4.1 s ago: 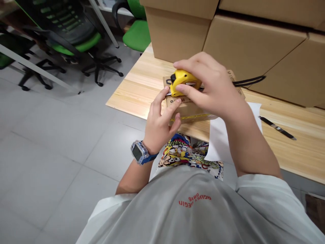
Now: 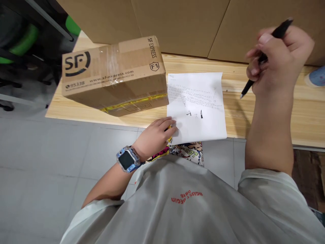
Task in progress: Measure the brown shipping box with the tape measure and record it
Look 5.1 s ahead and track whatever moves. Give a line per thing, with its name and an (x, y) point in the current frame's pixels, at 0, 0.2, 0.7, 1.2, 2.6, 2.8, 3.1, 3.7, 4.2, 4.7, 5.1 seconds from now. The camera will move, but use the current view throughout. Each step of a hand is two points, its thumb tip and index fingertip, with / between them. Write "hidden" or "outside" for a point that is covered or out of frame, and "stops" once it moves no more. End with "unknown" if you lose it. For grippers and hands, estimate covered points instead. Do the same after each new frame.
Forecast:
yellow tape measure: (169, 134) (170, 133) (174, 130) (181, 129) hidden hidden (152, 128) (161, 123) (164, 120) stops
black pen: hidden hidden (202, 98) (187, 82) (194, 85) (195, 85) (195, 86) (190, 84) (189, 85) (193, 86) (193, 85)
left hand: (165, 136)/(176, 129) (164, 133)/(175, 126) (169, 130)/(176, 124) (178, 129)/(183, 125) unknown
right hand: (259, 42)/(261, 38) (279, 13)/(269, 60) (199, 98)/(212, 96) (178, 101)/(183, 97) (181, 104)/(181, 104) stops

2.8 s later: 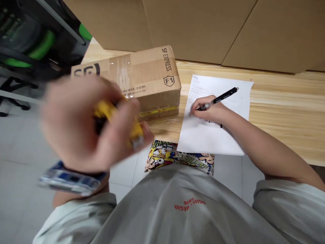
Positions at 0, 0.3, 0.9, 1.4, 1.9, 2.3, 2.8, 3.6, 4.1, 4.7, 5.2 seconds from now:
yellow tape measure: hidden (161, 140) (170, 134) (173, 130) (174, 130) (172, 130) (174, 128) stops
black pen: (216, 100) (215, 102) (217, 101) (217, 100) (217, 99) (214, 102) (216, 109) (216, 109) (216, 106) stops
right hand: (192, 114)/(193, 114) (192, 113)/(193, 114) (191, 114)/(194, 114) (192, 113)/(193, 113) (191, 113)/(193, 113) (190, 113)/(192, 114) (190, 115)/(192, 116) (188, 117)/(191, 118) (192, 119)/(193, 121) (190, 119)/(192, 120) (190, 115)/(191, 116)

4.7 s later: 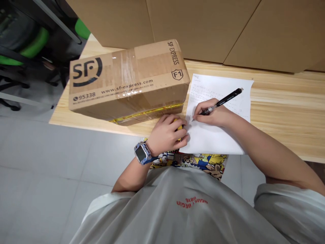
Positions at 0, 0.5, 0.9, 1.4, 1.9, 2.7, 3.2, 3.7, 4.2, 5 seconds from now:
right hand: (194, 118)/(196, 119) (193, 114)/(194, 115) (193, 111)/(195, 114) (192, 116)/(195, 116) (194, 113)/(196, 115) (195, 115)/(196, 115) (194, 118)/(195, 117) (195, 115)/(198, 116) (193, 115)/(196, 116) (193, 113)/(197, 114)

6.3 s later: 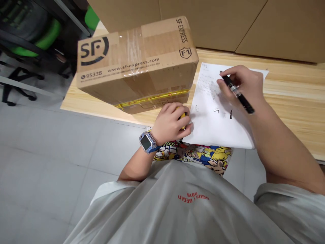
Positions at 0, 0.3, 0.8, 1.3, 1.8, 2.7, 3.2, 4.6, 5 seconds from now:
yellow tape measure: (182, 120) (182, 120) (177, 136) (142, 155) (197, 92) (91, 65) (99, 86) (200, 68) (199, 64)
brown SF Express shipping box: (138, 65) (138, 65) (138, 65) (138, 65) (138, 70) (113, 101) (128, 84) (136, 89) (136, 89)
black pen: (237, 92) (229, 80) (229, 87) (223, 85) stops
left hand: (190, 124)/(186, 121) (189, 128)/(186, 121) (184, 141)/(184, 138) (135, 179)/(132, 138) (131, 111)/(122, 88) (110, 102)/(96, 86) (107, 103)/(100, 84) (107, 107)/(98, 88) (109, 108)/(100, 88)
right hand: (218, 82)/(219, 80) (237, 79)/(233, 70) (236, 78)/(228, 76) (142, 172)/(139, 145) (187, 101)/(202, 79) (85, 84)/(77, 50) (90, 97)/(70, 71) (203, 82)/(212, 35) (200, 79)/(208, 32)

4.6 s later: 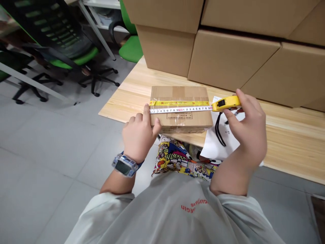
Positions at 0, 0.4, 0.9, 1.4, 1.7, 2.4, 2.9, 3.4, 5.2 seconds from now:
yellow tape measure: (226, 104) (226, 101) (199, 101) (165, 106) (174, 101) (193, 85) (189, 87) (186, 90) (210, 136)
left hand: (156, 118)/(146, 104) (157, 119)/(148, 104) (156, 119)/(148, 104) (156, 119)/(148, 104) (157, 121)/(150, 100) (163, 127)/(160, 110) (161, 132)/(163, 116) (163, 94)/(173, 88) (172, 98)/(175, 101)
right hand: (224, 110)/(233, 88) (223, 108)/(231, 86) (195, 107)/(197, 89) (162, 111)/(162, 98) (170, 103)/(172, 92) (188, 88)/(196, 80) (183, 88)/(187, 80) (184, 96)/(181, 77) unknown

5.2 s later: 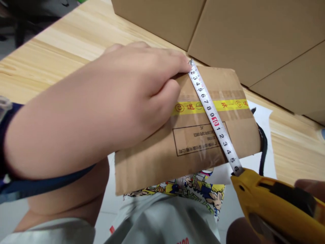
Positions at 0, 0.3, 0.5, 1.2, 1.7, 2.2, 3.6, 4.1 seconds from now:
yellow tape measure: (279, 207) (271, 203) (266, 200) (282, 89) (302, 97) hidden hidden hidden
brown SF Express shipping box: (190, 129) (190, 129) (190, 129) (196, 132) (199, 117) (207, 85) (222, 88) (235, 77)
left hand: (170, 80)/(170, 90) (171, 78)/(181, 78) (168, 82)/(184, 71) unknown

